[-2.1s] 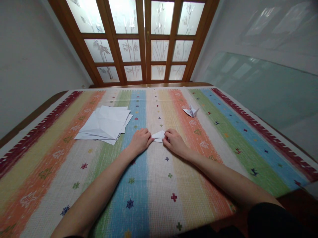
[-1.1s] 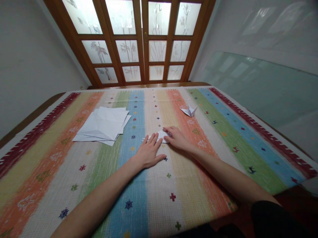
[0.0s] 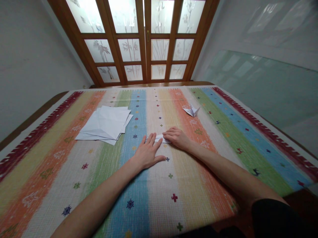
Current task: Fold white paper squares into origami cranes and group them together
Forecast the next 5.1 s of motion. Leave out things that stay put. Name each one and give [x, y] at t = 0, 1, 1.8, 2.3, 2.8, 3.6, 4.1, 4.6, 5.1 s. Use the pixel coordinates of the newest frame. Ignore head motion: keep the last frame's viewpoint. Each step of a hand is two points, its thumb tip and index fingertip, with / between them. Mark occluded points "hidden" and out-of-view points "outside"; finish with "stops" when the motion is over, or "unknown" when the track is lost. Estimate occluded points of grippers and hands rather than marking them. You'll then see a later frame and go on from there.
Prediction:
white origami paper crane: [161, 138] [170, 136] [161, 122] [160, 128] [159, 131] [160, 132] [158, 133] [158, 130] [157, 126]
left hand: [166, 158]/[162, 139] [164, 141]/[168, 136] [159, 127]/[162, 130] [159, 131]/[160, 133] [160, 133]/[158, 129] [159, 133]/[158, 138] [158, 132]/[155, 130] [158, 133]/[156, 134] [158, 133]/[157, 136]
right hand: [166, 138]/[163, 141] [181, 127]/[178, 127] [175, 125]/[174, 122] [161, 130]/[163, 129] [161, 132]/[161, 130] [160, 132]/[163, 136] [160, 134]/[163, 131] [161, 133]/[164, 132] [162, 133]/[163, 135]

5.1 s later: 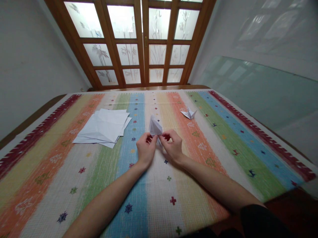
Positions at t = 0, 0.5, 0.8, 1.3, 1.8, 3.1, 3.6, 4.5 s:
white origami paper crane: [156, 129] [155, 131] [155, 132] [155, 131] [153, 131] [150, 132] [146, 132] [157, 146]
left hand: [157, 136]/[155, 138] [157, 138]/[157, 140] [157, 138]/[158, 137] [156, 135]/[154, 132] [157, 137]/[154, 132] [152, 132]/[151, 135] [147, 127]/[146, 131] [163, 139]/[161, 144]
right hand: [160, 136]/[161, 138] [161, 139]/[158, 140] [160, 141]/[156, 141] [159, 140]/[161, 129] [161, 140]/[160, 132] [151, 142]/[154, 145] [148, 147]/[153, 149] [160, 131]/[162, 135]

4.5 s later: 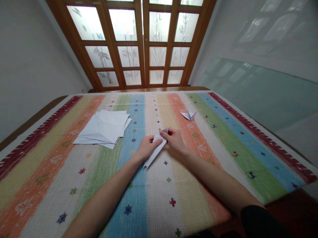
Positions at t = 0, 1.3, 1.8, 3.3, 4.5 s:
white origami paper crane: [157, 147] [156, 137] [156, 136] [159, 139] [157, 140]
left hand: [163, 140]/[160, 145] [156, 134]/[149, 130] [155, 135]/[146, 134] [158, 142]/[154, 137] [158, 138]/[154, 141]
right hand: [160, 132]/[161, 136] [158, 137]/[162, 130] [158, 137]/[162, 133] [163, 139]/[160, 135] [159, 137]/[162, 138]

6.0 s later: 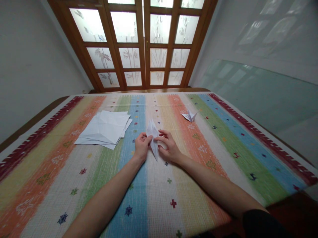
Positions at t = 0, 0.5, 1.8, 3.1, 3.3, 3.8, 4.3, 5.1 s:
white origami paper crane: [153, 137] [157, 132] [160, 133] [160, 135] [159, 137] [158, 140] [157, 145] [159, 136]
left hand: [153, 136]/[149, 137] [158, 139]/[156, 136] [162, 143]/[156, 138] [157, 138]/[153, 137] [162, 142]/[154, 144] [156, 138]/[154, 148] [155, 146]/[152, 150] [151, 133]/[152, 141]
right hand: [160, 146]/[153, 141] [159, 140]/[161, 141] [156, 144]/[161, 142] [162, 140]/[163, 143] [163, 142]/[163, 144] [157, 147]/[160, 145] [160, 140]/[163, 144] [167, 133]/[166, 134]

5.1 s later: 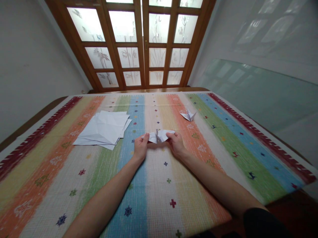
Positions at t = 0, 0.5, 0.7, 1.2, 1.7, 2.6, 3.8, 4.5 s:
white origami paper crane: [158, 136] [158, 135] [157, 135] [159, 132] [158, 132] [151, 134] [157, 146] [157, 146]
left hand: [150, 133]/[151, 141] [149, 132]/[148, 135] [149, 132]/[148, 135] [148, 132]/[147, 136] [146, 131]/[144, 134] [139, 130]/[133, 126] [159, 141]/[159, 142] [159, 140]/[160, 141]
right hand: [166, 133]/[165, 134] [167, 129]/[165, 136] [167, 129]/[166, 133] [169, 128]/[170, 129] [169, 128]/[171, 129] [163, 133]/[166, 133] [160, 141]/[156, 141] [161, 139]/[159, 141]

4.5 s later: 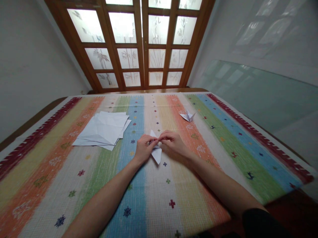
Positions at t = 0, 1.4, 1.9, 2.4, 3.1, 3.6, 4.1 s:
white origami paper crane: [157, 147] [157, 145] [153, 139] [152, 133] [162, 126] [197, 116] [198, 122]
left hand: [159, 140]/[159, 141] [160, 146]/[158, 139] [148, 133]/[150, 129] [149, 134]/[145, 126] [139, 131]/[136, 129] [129, 130]/[123, 125] [116, 141]/[111, 136]
right hand: [160, 140]/[158, 142] [160, 139]/[160, 141] [159, 138]/[159, 135] [159, 135]/[160, 137] [173, 127]/[172, 130] [201, 122]/[201, 124] [204, 126]/[211, 122]

